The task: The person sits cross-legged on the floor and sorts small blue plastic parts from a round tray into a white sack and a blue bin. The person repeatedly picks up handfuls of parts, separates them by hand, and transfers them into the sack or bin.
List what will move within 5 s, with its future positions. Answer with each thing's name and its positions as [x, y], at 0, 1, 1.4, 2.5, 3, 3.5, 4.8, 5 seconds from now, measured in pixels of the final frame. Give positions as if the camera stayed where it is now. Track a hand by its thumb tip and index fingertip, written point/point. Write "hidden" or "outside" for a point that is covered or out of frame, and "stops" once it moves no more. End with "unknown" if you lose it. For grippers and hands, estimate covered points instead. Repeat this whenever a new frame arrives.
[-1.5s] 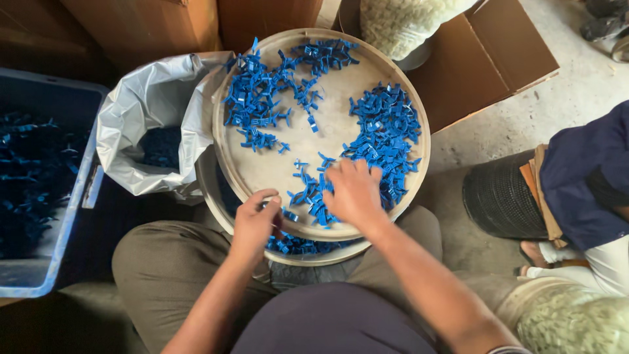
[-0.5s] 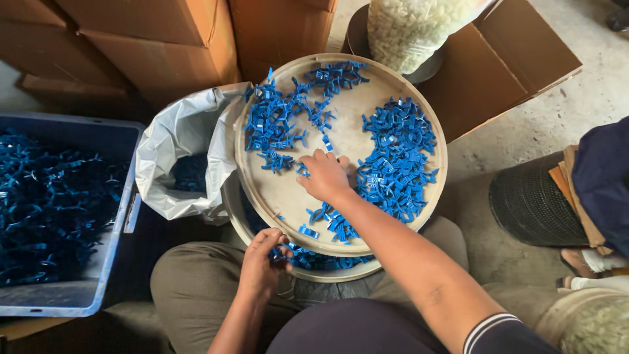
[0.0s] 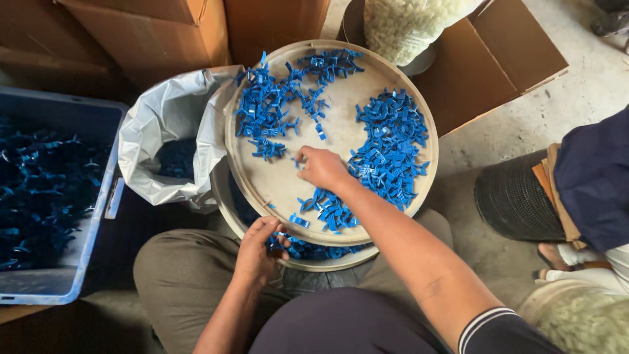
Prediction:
handful of blue plastic parts: [275, 243] [262, 240] [266, 244] hidden hidden hidden hidden hidden
left hand: [271, 220]/[277, 224] [250, 219]/[266, 221] [257, 219]/[268, 227] [208, 199]/[208, 201] [210, 193]/[205, 192] [208, 192]/[198, 183] [195, 204]/[189, 195] [199, 202]/[193, 194]
right hand: [300, 175]/[301, 164] [284, 184]/[287, 176] [286, 233]/[283, 215] [330, 150]/[332, 137] [333, 63]/[344, 41] [302, 80]/[315, 64] [361, 195]/[370, 153] [359, 194]/[369, 153]

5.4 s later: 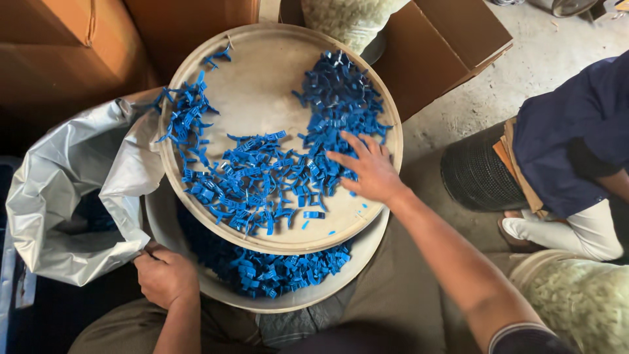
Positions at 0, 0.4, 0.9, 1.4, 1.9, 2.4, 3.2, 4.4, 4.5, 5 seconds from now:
round beige tray: [281, 139] [281, 139] [281, 139] [281, 139] [271, 155] [284, 174] stops
handful of blue plastic parts: hidden hidden hidden hidden hidden [229, 280] [266, 255] [259, 278] [271, 280] [273, 263]
left hand: [154, 245]/[150, 251] [154, 247]/[150, 251] [157, 246]/[153, 251] [159, 247]/[154, 250] [150, 241]/[162, 251] [219, 251]/[226, 255] [285, 257]/[272, 262] [259, 254]/[260, 258] [272, 248]/[276, 254] [287, 258]/[283, 262]
right hand: [342, 184]/[329, 156] [337, 160]/[321, 128] [332, 187]/[324, 169] [263, 246]/[256, 219] [297, 265]/[299, 256] [277, 261]/[280, 241] [308, 248]/[301, 243] [300, 228]/[302, 219] [303, 238]/[304, 229] [298, 274]/[292, 262]

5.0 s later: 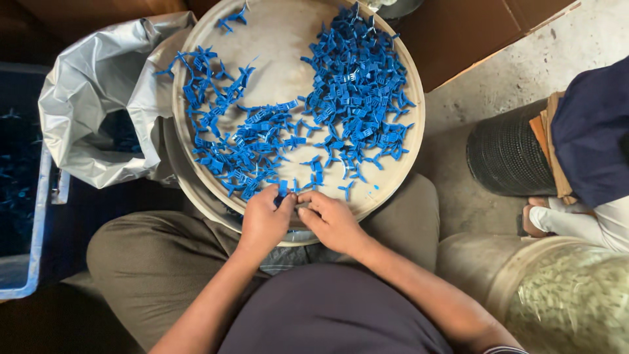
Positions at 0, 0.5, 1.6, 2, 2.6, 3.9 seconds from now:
handful of blue plastic parts: [280, 198] [286, 219] [287, 203] [275, 200] [284, 214] [63, 107]
small bunch of blue plastic parts: hidden hidden [318, 226] [323, 216] [331, 201] [347, 196]
left hand: [294, 195]/[289, 199] [295, 201]/[292, 183] [299, 201]/[289, 206] [287, 203]/[284, 188] [292, 192]/[295, 182] outside/[47, 82]
right hand: [302, 212]/[299, 200] [306, 155]/[305, 142] [307, 219]/[307, 226] [310, 191]/[310, 183] [325, 191]/[321, 193] [349, 184]/[346, 185]

